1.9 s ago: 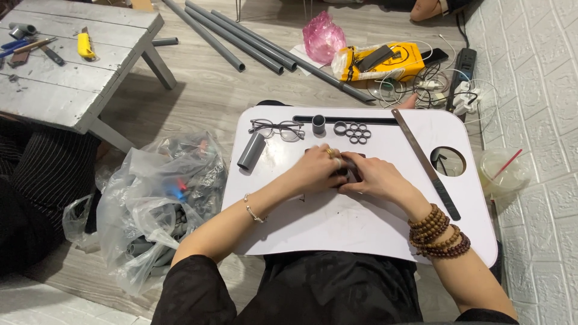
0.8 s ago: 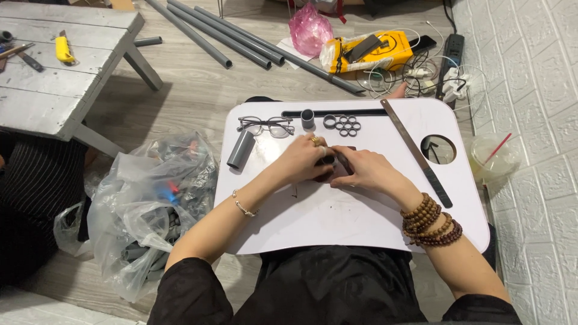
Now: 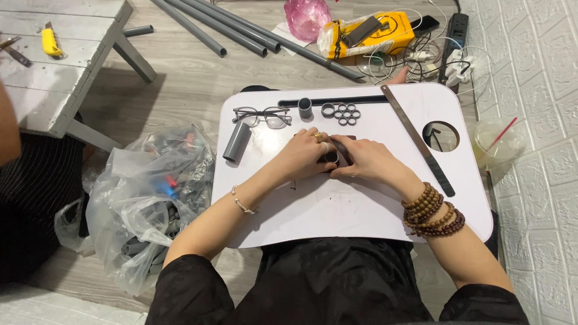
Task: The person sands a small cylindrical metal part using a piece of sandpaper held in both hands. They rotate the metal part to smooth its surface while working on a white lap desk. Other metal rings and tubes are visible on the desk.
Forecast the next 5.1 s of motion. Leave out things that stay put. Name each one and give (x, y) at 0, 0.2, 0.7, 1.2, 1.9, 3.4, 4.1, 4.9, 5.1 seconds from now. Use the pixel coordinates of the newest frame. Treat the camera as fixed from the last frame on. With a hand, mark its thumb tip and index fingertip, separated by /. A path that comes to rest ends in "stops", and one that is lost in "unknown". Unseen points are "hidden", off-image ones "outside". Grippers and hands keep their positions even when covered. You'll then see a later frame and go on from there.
short gray pipe ring: (331, 157) (321, 147) (326, 149) (331, 157) (326, 151) stops
left hand: (331, 168)/(333, 150) (324, 155)/(323, 138) (329, 161)/(331, 144) (332, 167)/(333, 150) (327, 162)/(329, 146) stops

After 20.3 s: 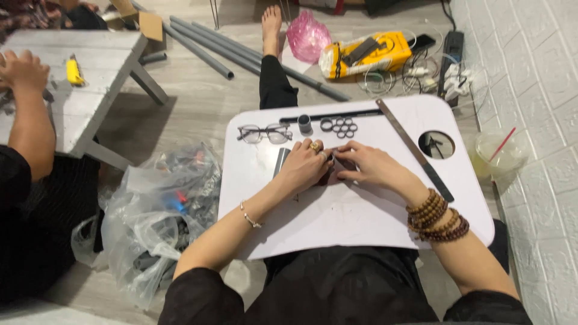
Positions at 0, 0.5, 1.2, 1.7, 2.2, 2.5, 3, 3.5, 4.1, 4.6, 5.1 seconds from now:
right hand: (339, 177)/(336, 156) (340, 176)/(338, 157) (342, 171)/(339, 156) (340, 171)/(339, 156) (342, 173)/(339, 154) (341, 173)/(338, 154) (342, 173)/(338, 153) (340, 172)/(336, 153) (341, 174)/(338, 153) (343, 177)/(340, 146) (344, 153)/(344, 138)

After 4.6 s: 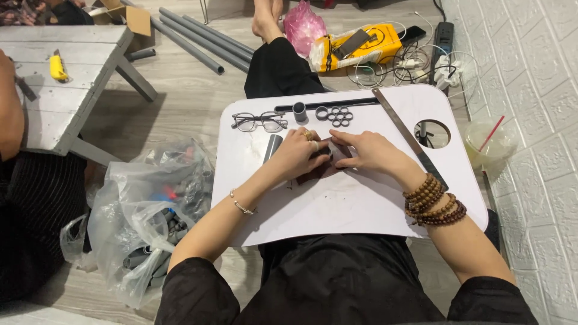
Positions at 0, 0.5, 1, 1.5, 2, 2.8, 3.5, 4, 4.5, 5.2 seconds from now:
left hand: (327, 159)/(327, 145) (328, 158)/(328, 146) (329, 151)/(326, 143) (331, 160)/(329, 141) (325, 155)/(328, 137) (328, 167)/(325, 141) stops
right hand: (338, 166)/(334, 135) (338, 141)/(338, 127) (336, 92)/(340, 90) (335, 98)/(340, 80) (337, 168)/(336, 137) (330, 153)/(329, 135) (330, 152)/(329, 140) (330, 157)/(329, 141) (328, 155)/(329, 141) (331, 159)/(331, 142)

